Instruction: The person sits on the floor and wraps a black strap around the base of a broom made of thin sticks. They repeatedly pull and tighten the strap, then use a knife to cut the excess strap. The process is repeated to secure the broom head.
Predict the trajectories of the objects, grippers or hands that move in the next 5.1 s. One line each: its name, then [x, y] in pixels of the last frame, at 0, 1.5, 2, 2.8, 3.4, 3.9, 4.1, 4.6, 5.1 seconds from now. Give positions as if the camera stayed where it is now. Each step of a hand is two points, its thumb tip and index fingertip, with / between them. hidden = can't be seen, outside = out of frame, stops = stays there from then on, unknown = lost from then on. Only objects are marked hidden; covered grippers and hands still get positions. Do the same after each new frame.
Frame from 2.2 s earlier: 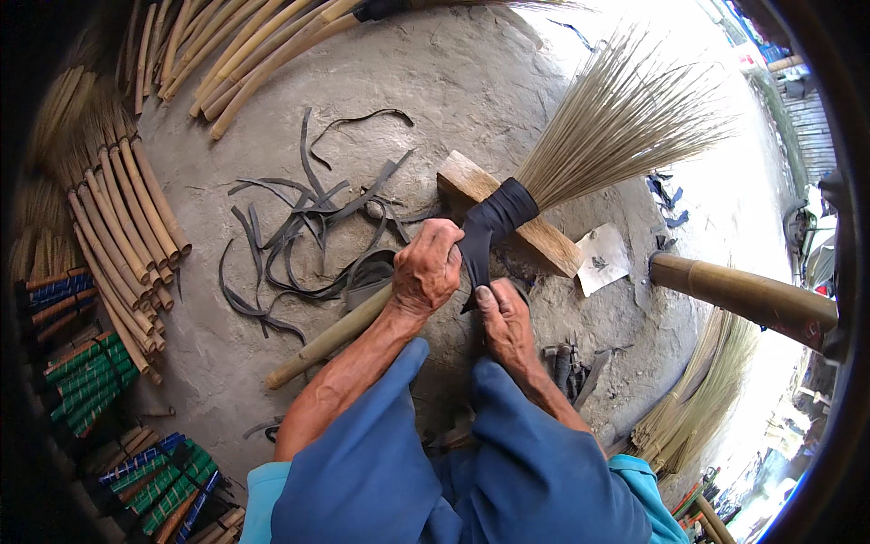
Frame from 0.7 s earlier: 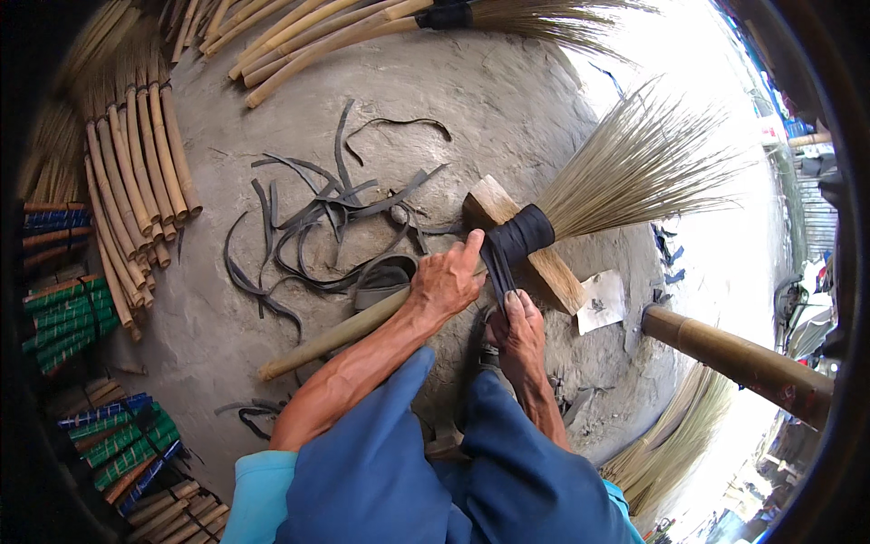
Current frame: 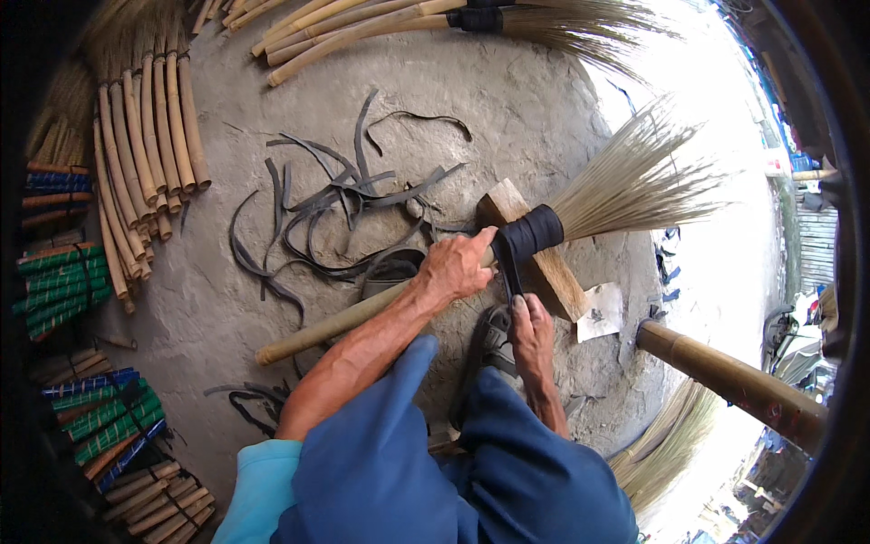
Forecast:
stick broom with bamboo handle: [552, 224] [559, 263] [561, 256] [557, 246] [554, 233] [551, 227] [554, 233] [563, 251] [558, 241]
black binding strap: [518, 241] [525, 271] [527, 266] [523, 257] [522, 247] [520, 242] [519, 248] [531, 263] [527, 251]
left hand: [490, 270]/[490, 226] [494, 292]/[497, 259] [487, 275]/[492, 268] [486, 278]/[481, 248] [488, 279]/[493, 240] [480, 272]/[477, 244] [487, 272]/[481, 245] [496, 286]/[486, 265] [498, 241]/[478, 250]
right hand: [516, 302]/[514, 309] [512, 300]/[510, 310] [509, 290]/[512, 301] [509, 274]/[513, 296] [509, 278]/[508, 293] [505, 271]/[503, 290] [508, 276]/[509, 298] [512, 286]/[515, 306] [506, 273]/[508, 290]

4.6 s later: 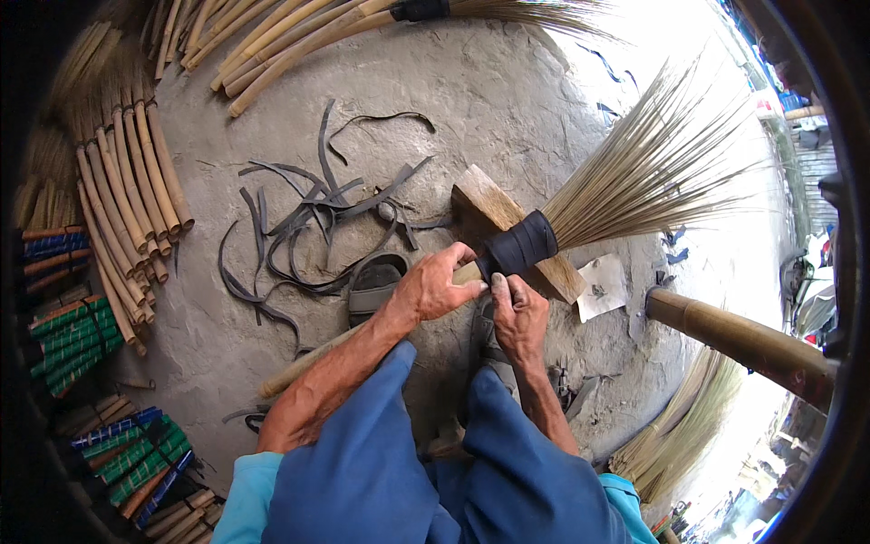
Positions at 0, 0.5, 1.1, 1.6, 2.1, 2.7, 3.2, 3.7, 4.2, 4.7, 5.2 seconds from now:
stick broom with bamboo handle: [546, 231] [540, 221] [538, 218] [553, 237] [545, 225] [527, 201] [532, 204] [532, 213] [543, 236] [543, 225] [544, 226]
black binding strap: [514, 249] [508, 236] [503, 235] [516, 254] [510, 242] [499, 219] [502, 224] [505, 232] [516, 249] [514, 243] [517, 235]
left hand: [479, 279]/[468, 257] [474, 231]/[459, 243] [468, 223]/[451, 235] [487, 247]/[473, 267] [477, 239]/[461, 243] [459, 222]/[443, 232] [471, 254]/[460, 227] [471, 275]/[458, 238] [478, 286]/[465, 252] [477, 282]/[473, 251] [483, 289]/[473, 260]
right hand: [496, 277]/[504, 297] [490, 264]/[496, 281] [486, 263]/[487, 282] [494, 285]/[493, 299] [487, 273]/[488, 289] [479, 251]/[484, 265] [494, 267]/[489, 281] [509, 291]/[498, 303] [510, 298]/[500, 308] [502, 290]/[499, 294] [498, 262]/[488, 266]

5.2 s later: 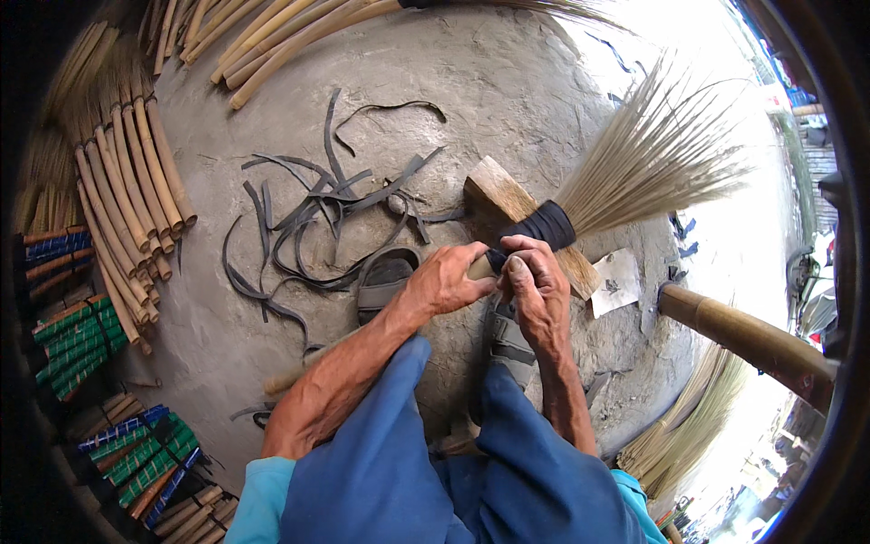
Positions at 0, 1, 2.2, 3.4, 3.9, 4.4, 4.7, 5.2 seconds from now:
stick broom with bamboo handle: [560, 220] [567, 217] [560, 198] [535, 173] [531, 167] [536, 173] [542, 180] [558, 199]
black binding strap: [534, 230] [528, 233] [524, 218] [509, 191] [502, 186] [508, 193] [518, 200] [527, 219]
left hand: [497, 285]/[487, 255] [486, 263]/[475, 248] [482, 252]/[476, 226] [485, 215]/[465, 209] [487, 217]/[466, 208] [488, 229]/[464, 202] [489, 245]/[471, 208] [485, 258]/[475, 230]
right hand: [515, 259]/[504, 262] [529, 246]/[518, 260] [521, 247]/[511, 253] [494, 227]/[485, 242] [522, 235]/[504, 245] [499, 233]/[488, 242] [516, 216]/[518, 232] [528, 271]/[522, 278]

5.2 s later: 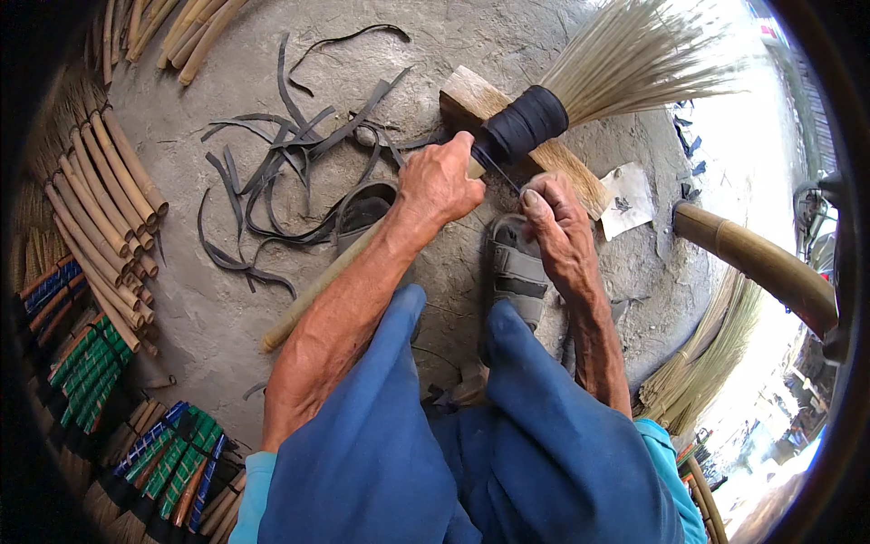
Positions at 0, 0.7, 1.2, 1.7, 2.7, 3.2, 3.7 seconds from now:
left hand: [475, 182]/[460, 152] [475, 183]/[458, 152] [482, 181]/[464, 146] [464, 154]/[462, 143] [485, 171]/[459, 151] stops
right hand: [525, 190]/[519, 199] [540, 164]/[533, 180] [504, 182]/[496, 192] [511, 189]/[503, 200] [591, 248]/[592, 244] [610, 214]/[615, 203] [611, 212]/[614, 208]

